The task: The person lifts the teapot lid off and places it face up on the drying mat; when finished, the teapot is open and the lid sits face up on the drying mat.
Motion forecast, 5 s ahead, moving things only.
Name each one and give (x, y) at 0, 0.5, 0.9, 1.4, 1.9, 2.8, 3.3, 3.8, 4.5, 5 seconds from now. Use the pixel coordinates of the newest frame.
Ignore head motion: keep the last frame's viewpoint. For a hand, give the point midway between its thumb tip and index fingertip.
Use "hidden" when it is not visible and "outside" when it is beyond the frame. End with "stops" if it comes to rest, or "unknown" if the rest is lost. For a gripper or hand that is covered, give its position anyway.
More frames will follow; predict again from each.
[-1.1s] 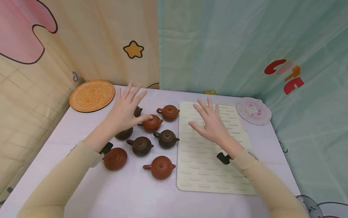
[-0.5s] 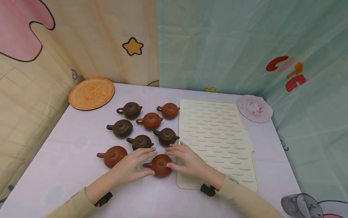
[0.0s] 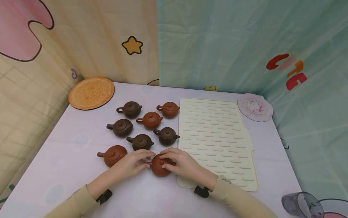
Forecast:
red clay teapot lid: (162, 162) (161, 162) (193, 146) (196, 155) (197, 159) stops
dark brown teapot lid: (167, 133) (167, 133) (167, 133) (167, 133) (167, 133) (167, 133) (167, 133) (167, 132) (199, 126) (202, 133)
left hand: (150, 162) (151, 162) (150, 162) (150, 162) (150, 162) (160, 130) stops
right hand: (159, 163) (160, 161) (192, 142) (194, 151) (195, 153) (168, 129) (164, 133) (166, 130) (199, 121) (202, 128)

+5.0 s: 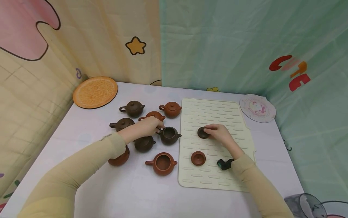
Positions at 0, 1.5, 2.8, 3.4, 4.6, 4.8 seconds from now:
small red clay teapot lid: (172, 107) (171, 106) (199, 112) (196, 113) stops
left hand: (161, 131) (162, 107) (162, 107) (162, 106) (142, 117) (142, 117)
right hand: (204, 128) (169, 105) (198, 109) (198, 111) (150, 115) (150, 115)

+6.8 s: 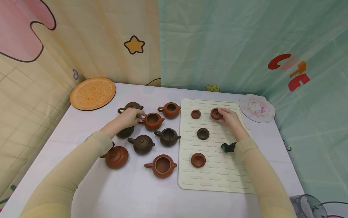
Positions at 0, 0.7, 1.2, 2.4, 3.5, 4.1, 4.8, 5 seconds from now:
dark brown teapot lid: (142, 142) (142, 142) (142, 142) (143, 141) (172, 128) (211, 131) (218, 139) (219, 142)
left hand: (141, 118) (142, 118) (140, 114) (133, 140) stops
right hand: (219, 108) (218, 114) (217, 113) (138, 140) (174, 125) (214, 126) (219, 136) (219, 138)

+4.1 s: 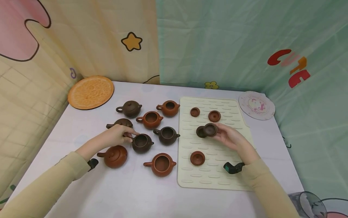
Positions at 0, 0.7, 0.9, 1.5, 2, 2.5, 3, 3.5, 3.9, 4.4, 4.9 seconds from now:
dark brown teapot lid: (210, 130) (218, 137) (219, 140) stops
red clay teapot lid: (114, 154) (114, 154) (114, 154) (114, 154) (114, 154) (114, 154) (114, 154) (112, 153) (112, 154) (112, 153) (167, 132)
left hand: (133, 139) (133, 139) (133, 139) (133, 139) (133, 138) (115, 140) (102, 154) stops
right hand: (213, 124) (218, 134) (218, 136) (218, 137) (218, 137) (204, 128) (133, 137) (108, 155) (109, 155) (109, 152) (168, 131)

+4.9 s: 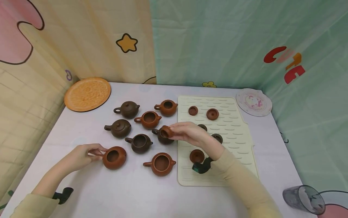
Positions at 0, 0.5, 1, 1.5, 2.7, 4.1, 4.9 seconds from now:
red clay teapot lid: (166, 132) (211, 143) (222, 151) (222, 160) stops
left hand: (102, 158) (102, 158) (102, 158) (102, 158) (101, 153) (110, 125) (110, 126)
right hand: (167, 130) (211, 141) (221, 149) (221, 159) (217, 151) (115, 126) (115, 125)

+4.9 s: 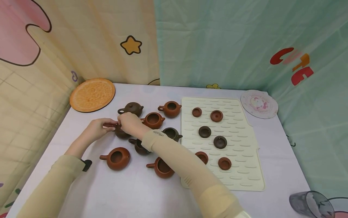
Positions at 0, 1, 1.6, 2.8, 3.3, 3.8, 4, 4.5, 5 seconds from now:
small dark brown teapot lid: (122, 126) (145, 115) (200, 117) (236, 120) (235, 117) (233, 116) (233, 117) (234, 117) hidden
left hand: (114, 127) (114, 127) (114, 127) (114, 126) (114, 126) (114, 126) (114, 126) (115, 126) (117, 114)
right hand: (119, 126) (145, 113) (199, 115) (237, 117) (237, 113) (237, 113) (236, 114) (237, 112) (211, 100)

